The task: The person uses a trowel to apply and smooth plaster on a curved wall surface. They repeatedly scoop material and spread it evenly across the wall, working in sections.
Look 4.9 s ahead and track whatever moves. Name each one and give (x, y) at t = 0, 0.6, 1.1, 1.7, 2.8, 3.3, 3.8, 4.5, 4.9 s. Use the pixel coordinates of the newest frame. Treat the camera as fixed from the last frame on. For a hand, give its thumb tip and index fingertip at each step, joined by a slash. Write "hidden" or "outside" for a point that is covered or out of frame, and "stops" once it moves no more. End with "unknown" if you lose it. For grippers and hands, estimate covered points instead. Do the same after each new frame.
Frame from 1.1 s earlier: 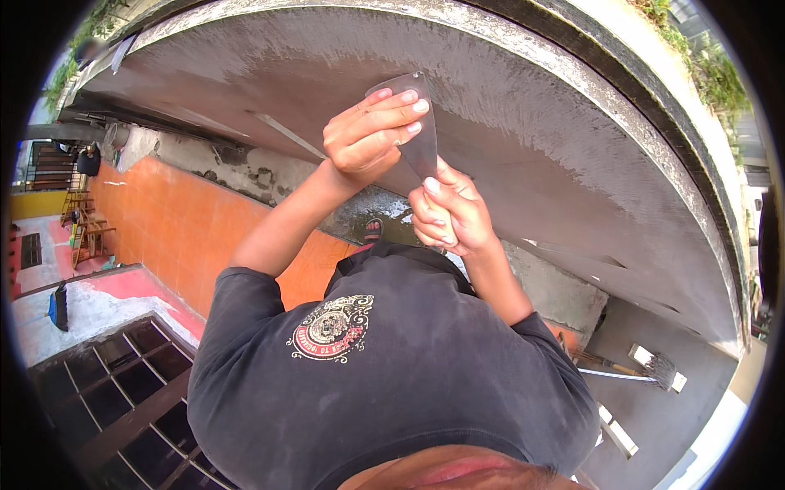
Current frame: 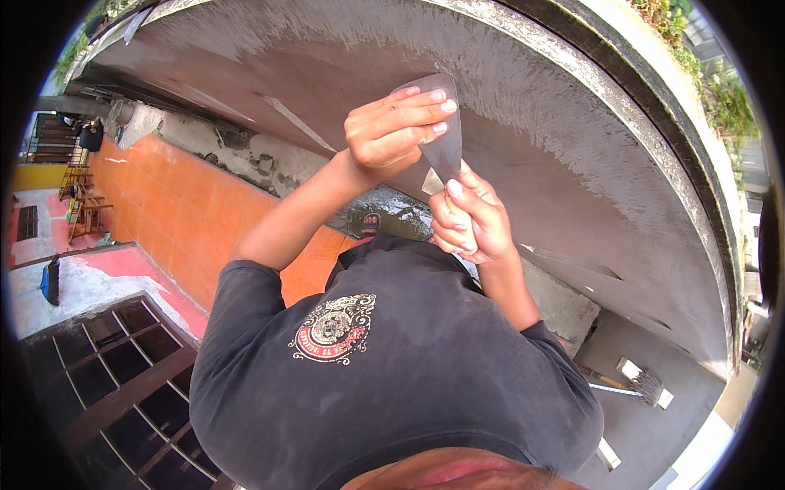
metal putty knife with pale handle: (445, 156) (449, 160) (443, 141) (443, 141) (416, 120) (449, 146) (460, 173) (453, 171) (434, 148)
left hand: (420, 110)/(433, 119) (430, 118)/(442, 129) (425, 111)/(433, 120) (420, 110)/(432, 120) (392, 89)/(403, 94) (429, 118)/(440, 128) (444, 142)/(451, 151) (432, 135)/(442, 143) (412, 113)/(426, 124)
right hand: (457, 178)/(434, 141) (457, 177)/(435, 140) (457, 179)/(438, 143) (456, 176)/(438, 140) (435, 157)/(411, 121) (467, 181)/(447, 148) (467, 192)/(445, 161) (460, 188)/(440, 155) (446, 176)/(427, 146)

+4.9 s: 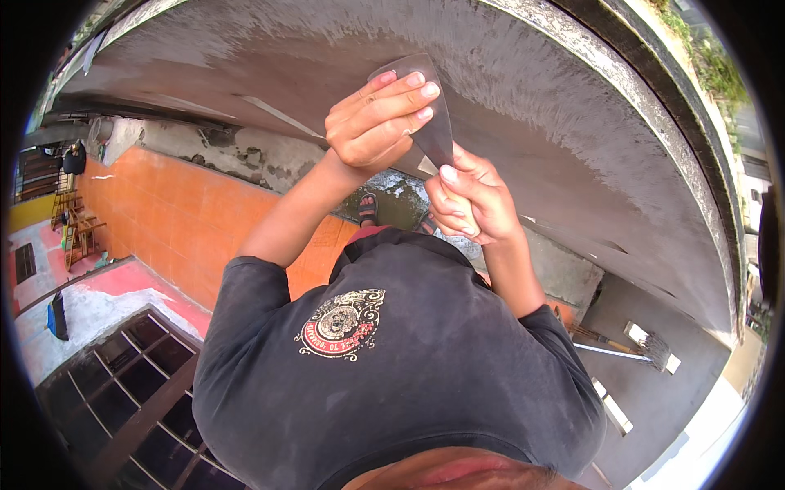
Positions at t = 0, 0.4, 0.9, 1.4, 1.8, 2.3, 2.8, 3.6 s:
metal putty knife with pale handle: (437, 141) (434, 134) (449, 160) (439, 141) (446, 150) (506, 162) (470, 131) (306, 157)
left hand: (409, 104)/(426, 117) (416, 104)/(424, 110) (436, 123)/(437, 128) (418, 108)/(429, 121) (429, 108)/(432, 119) (439, 159)/(448, 160) (394, 193)/(408, 194) (309, 162)/(354, 148)
right hand: (452, 171)/(429, 139) (454, 169)/(429, 142) (459, 181)/(434, 148) (452, 167)/(427, 138) (457, 169)/(428, 133) (523, 191)/(499, 150) (503, 166)/(477, 118) (330, 192)/(330, 176)

